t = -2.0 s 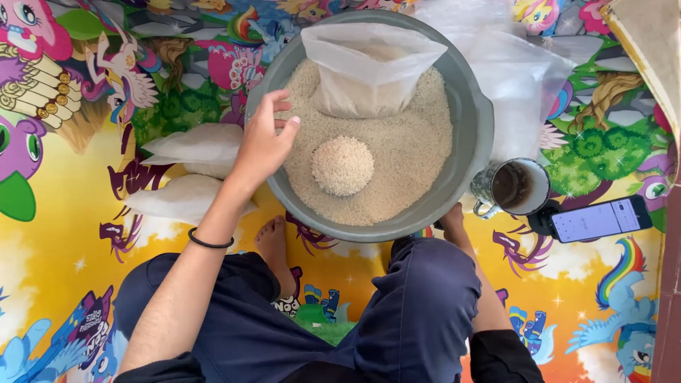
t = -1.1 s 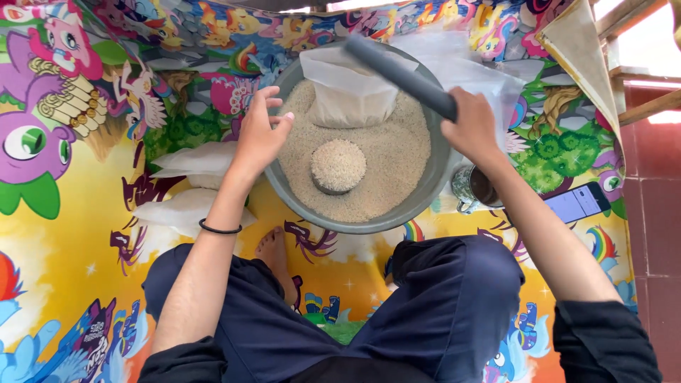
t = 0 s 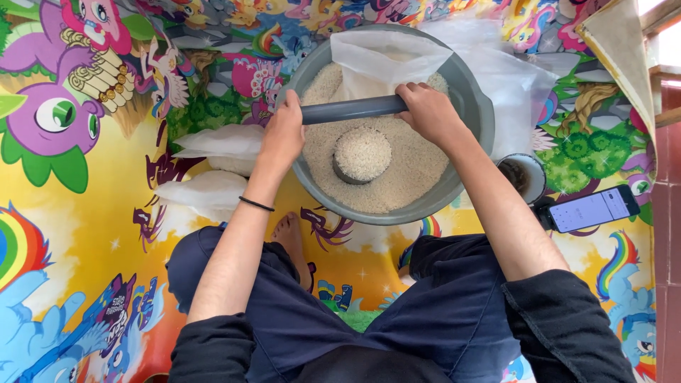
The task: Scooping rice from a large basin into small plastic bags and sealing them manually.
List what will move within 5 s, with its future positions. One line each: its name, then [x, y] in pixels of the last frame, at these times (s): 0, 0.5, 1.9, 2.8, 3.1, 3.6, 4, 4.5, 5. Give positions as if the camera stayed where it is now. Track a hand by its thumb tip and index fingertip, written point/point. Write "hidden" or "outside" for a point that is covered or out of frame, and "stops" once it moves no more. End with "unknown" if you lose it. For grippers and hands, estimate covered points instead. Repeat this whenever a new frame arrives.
gray plastic pipe: [354, 110] [361, 113] [367, 124] [365, 124] stops
left hand: [302, 123]/[298, 102] [307, 125]/[311, 103] [315, 133]/[317, 113] [313, 134]/[315, 113] [313, 134]/[315, 114] [313, 135]/[315, 115] stops
right hand: [402, 117]/[400, 94] [405, 126]/[407, 105] [409, 138]/[408, 117] [407, 138]/[407, 120] stops

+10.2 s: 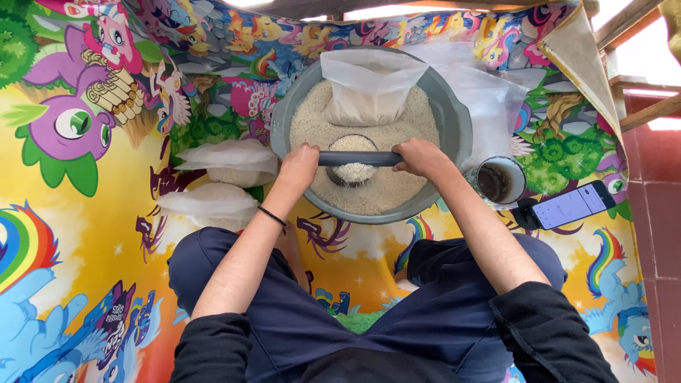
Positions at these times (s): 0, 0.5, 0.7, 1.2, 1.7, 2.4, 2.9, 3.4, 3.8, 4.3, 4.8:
gray plastic pipe: [359, 159] [359, 160] [360, 161] [359, 163] [360, 166] [361, 171] [366, 183] [468, 119] [549, 183] [529, 192] [509, 199]
left hand: [308, 161]/[311, 154] [309, 163]/[311, 157] [309, 163]/[311, 158] [310, 164]/[310, 161] [312, 166]/[310, 164] [310, 170]/[308, 171] [316, 188]/[311, 181] [331, 151]/[340, 129] [333, 159]/[338, 145] [334, 164]/[338, 152] [332, 165]/[336, 154]
right hand: [396, 171]/[397, 154] [397, 173]/[397, 156] [397, 174]/[396, 157] [397, 176]/[396, 158] [396, 178]/[396, 162] [396, 185]/[397, 172] [403, 195]/[405, 185] [509, 148]/[520, 148] [562, 201]/[580, 208] [535, 206]/[546, 216] [536, 216]/[533, 204]

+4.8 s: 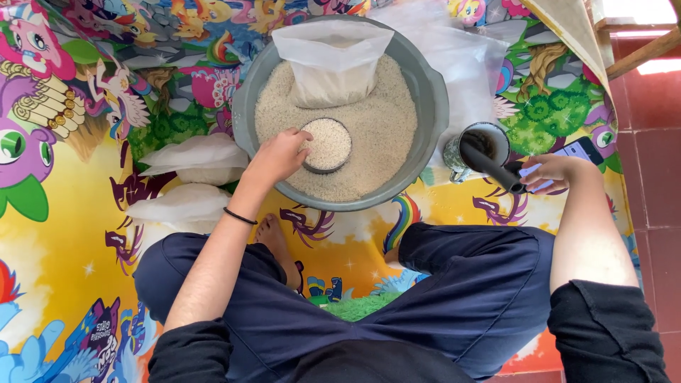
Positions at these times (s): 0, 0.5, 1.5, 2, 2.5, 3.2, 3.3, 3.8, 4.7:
metal measuring cup: [325, 147] [324, 147] [323, 150] [336, 148] [375, 140] [367, 122] stops
left hand: [305, 152]/[308, 140] [285, 145]/[300, 125] [306, 163]/[304, 143] [322, 163]/[320, 147] [362, 165]/[354, 149] [351, 158]/[346, 135] [329, 143]/[330, 128] [258, 124]/[262, 112] [321, 73]/[292, 84]
right hand: [526, 183]/[522, 171] [513, 150]/[515, 149] [338, 111]/[365, 123] [359, 107]/[377, 123] [395, 98]/[409, 117] [390, 104]/[416, 94] [379, 92]/[393, 72] [355, 85]/[356, 77] [345, 120]/[341, 118]

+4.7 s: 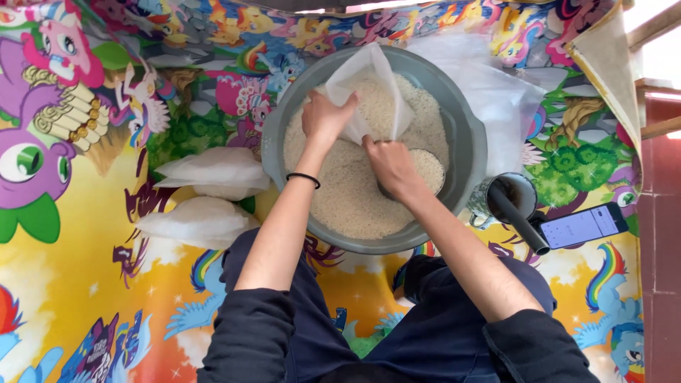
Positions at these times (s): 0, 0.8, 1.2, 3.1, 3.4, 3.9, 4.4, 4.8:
open plastic bag of rice: [369, 102] [364, 123] [344, 147] [349, 158] [353, 153] [347, 160] [348, 153] [349, 149]
left hand: [355, 95]/[320, 101] [325, 124]/[320, 132] [313, 163]/[311, 175] [332, 167]/[334, 162] [339, 148]/[348, 121] [297, 140]/[311, 137] [333, 157]/[336, 143] [324, 132]/[335, 115]
right hand: [374, 147]/[370, 144] [357, 167]/[353, 168] [351, 199]/[346, 200] [383, 185]/[373, 146] [385, 184]/[372, 152] [378, 179]/[379, 150] [381, 162]/[377, 149] [390, 121]/[387, 116]

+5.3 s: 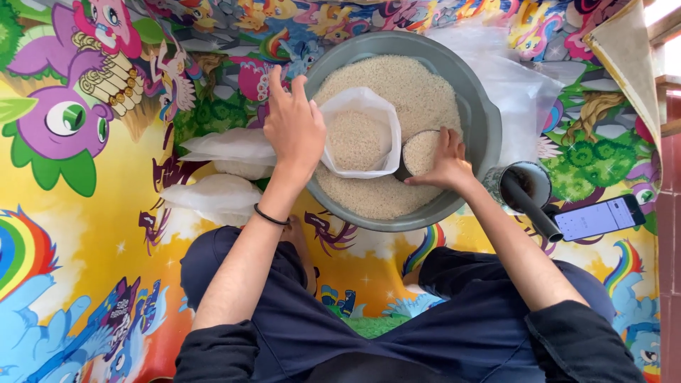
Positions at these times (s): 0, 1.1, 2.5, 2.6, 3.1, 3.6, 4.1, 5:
metal measuring cup: [422, 155] [453, 152] [447, 119] [448, 119] [456, 117] [453, 117] [460, 106] [437, 105]
left hand: [310, 107]/[301, 81] [430, 108]/[418, 130] [406, 114]/[387, 113] [406, 117]/[386, 115] [411, 118]/[390, 116] [411, 118]/[392, 116] [347, 106]/[346, 94] [319, 142]/[318, 128]
right hand: [408, 182]/[446, 127] [455, 196]/[457, 104] [499, 99]/[435, 111] [499, 98]/[437, 107] [501, 99]/[453, 98] [498, 97]/[448, 100] [508, 85]/[461, 99] [471, 78]/[464, 104]

